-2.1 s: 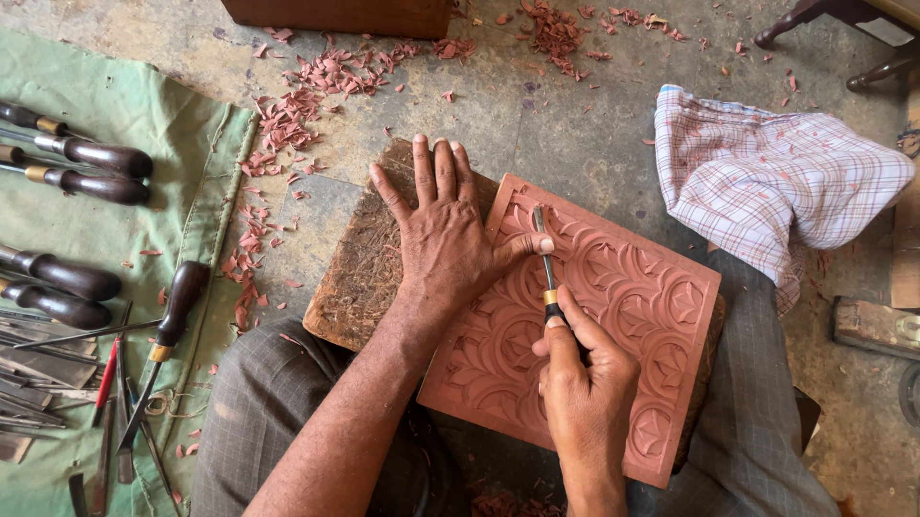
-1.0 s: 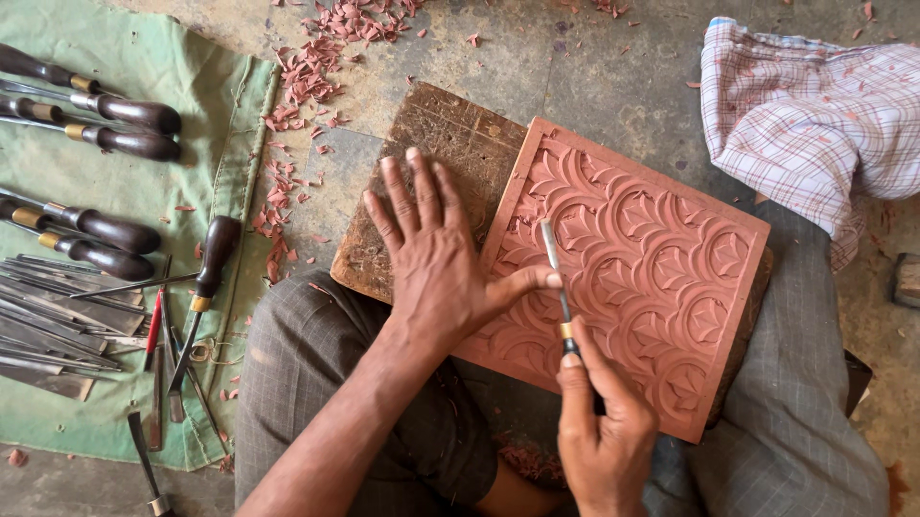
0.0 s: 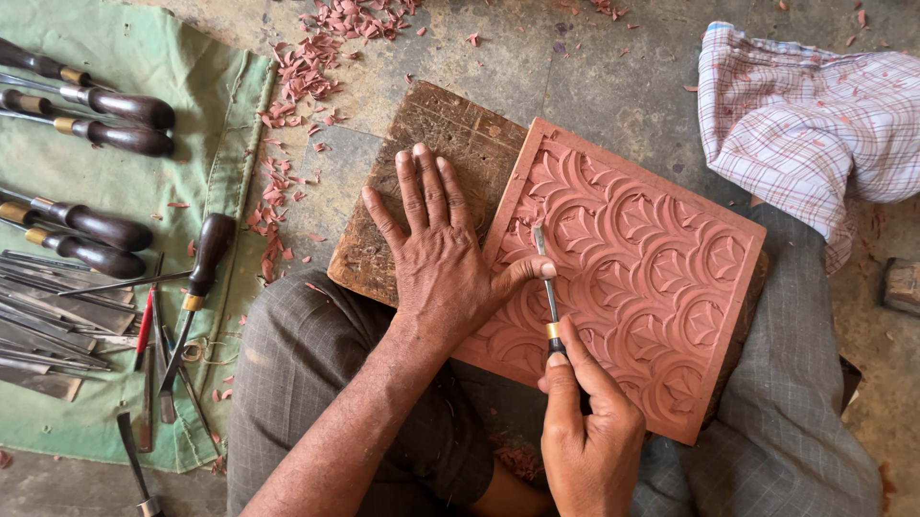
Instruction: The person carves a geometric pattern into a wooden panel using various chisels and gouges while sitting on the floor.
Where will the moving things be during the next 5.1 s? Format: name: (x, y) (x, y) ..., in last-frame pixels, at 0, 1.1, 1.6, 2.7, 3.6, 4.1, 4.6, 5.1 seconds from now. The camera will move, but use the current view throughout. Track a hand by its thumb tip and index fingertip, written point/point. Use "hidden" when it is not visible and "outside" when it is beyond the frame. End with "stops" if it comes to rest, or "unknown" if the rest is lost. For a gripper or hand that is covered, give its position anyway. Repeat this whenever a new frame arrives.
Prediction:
right hand: (557, 360)/(568, 322) (557, 360)/(565, 319) (556, 365)/(564, 324) (561, 360)/(567, 321) (571, 359)/(579, 317) (554, 362)/(564, 326) (556, 353)/(566, 315) (570, 350)/(579, 306)

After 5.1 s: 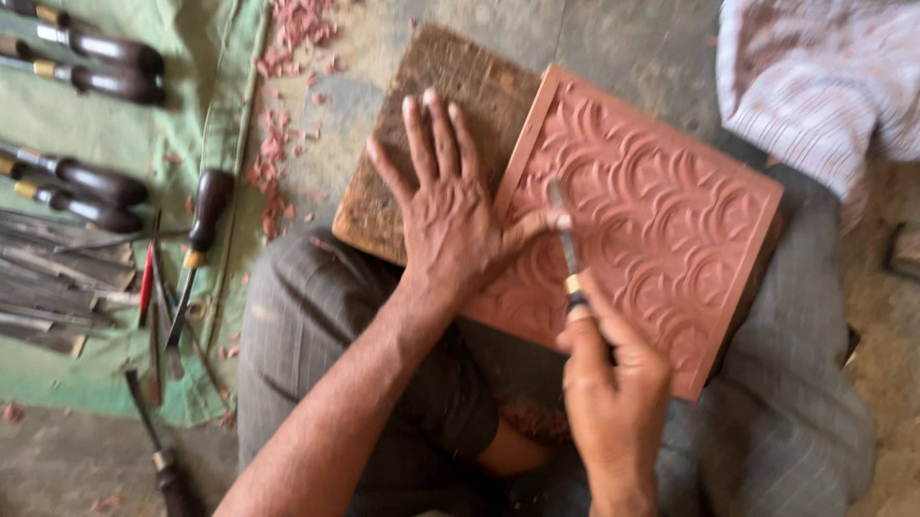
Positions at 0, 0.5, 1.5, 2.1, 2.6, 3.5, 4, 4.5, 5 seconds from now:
gouge with dark handle and brass ferrule: (574, 284) (634, 373) (639, 448) (638, 423) (645, 428) (638, 418) (641, 428) (634, 435) (625, 430)
left hand: (562, 226)/(445, 113) (443, 321)/(341, 237) (551, 410)/(512, 347) (589, 387)/(449, 299) (586, 381)/(445, 300) (581, 369)/(453, 294) (590, 387)/(450, 298) (584, 382)/(449, 297) (577, 374)/(447, 293)
right hand: (582, 314)/(592, 270) (639, 409)/(646, 363) (645, 474)/(650, 439) (651, 445)/(645, 413) (660, 450)/(654, 418) (646, 437)/(644, 405) (651, 452)/(649, 419) (644, 455)/(640, 425) (634, 451)/(635, 421)

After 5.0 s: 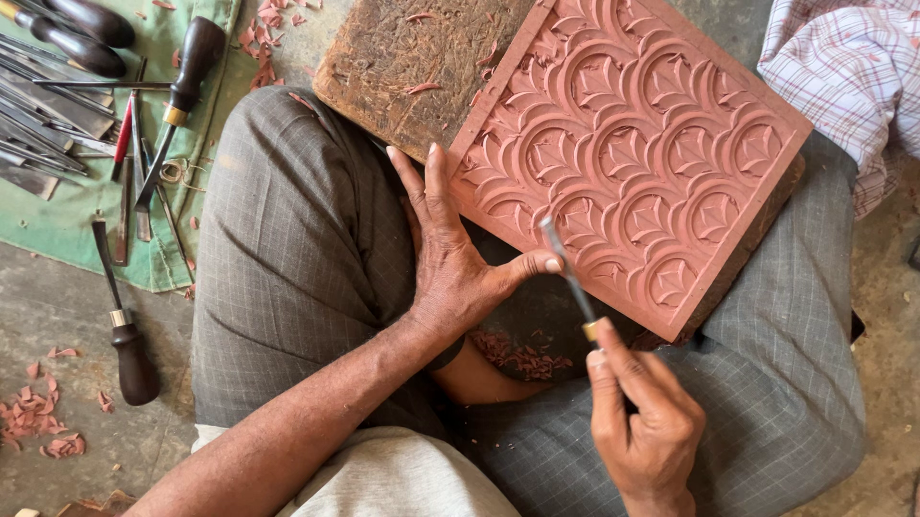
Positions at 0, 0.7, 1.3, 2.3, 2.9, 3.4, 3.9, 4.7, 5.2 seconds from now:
gouge with dark handle and brass ferrule: (592, 330) (584, 342) (574, 334) (567, 345) (580, 325) (554, 340) (567, 317) (545, 343) (541, 338)
left hand: (553, 271)/(427, 150) (553, 279)/(426, 151) (548, 262)/(424, 150) (547, 275)/(427, 146) (546, 279)/(428, 144) (544, 274)/(424, 143) (537, 258)/(422, 141) (551, 282)/(452, 132) (549, 276)/(452, 130)
right hand: (598, 354)/(604, 319) (587, 367)/(596, 332) (579, 356)/(591, 320) (568, 371)/(581, 336) (582, 353)/(599, 320) (553, 367)/(568, 333) (558, 351)/(582, 312) (539, 368)/(555, 333) (532, 365)/(550, 327)

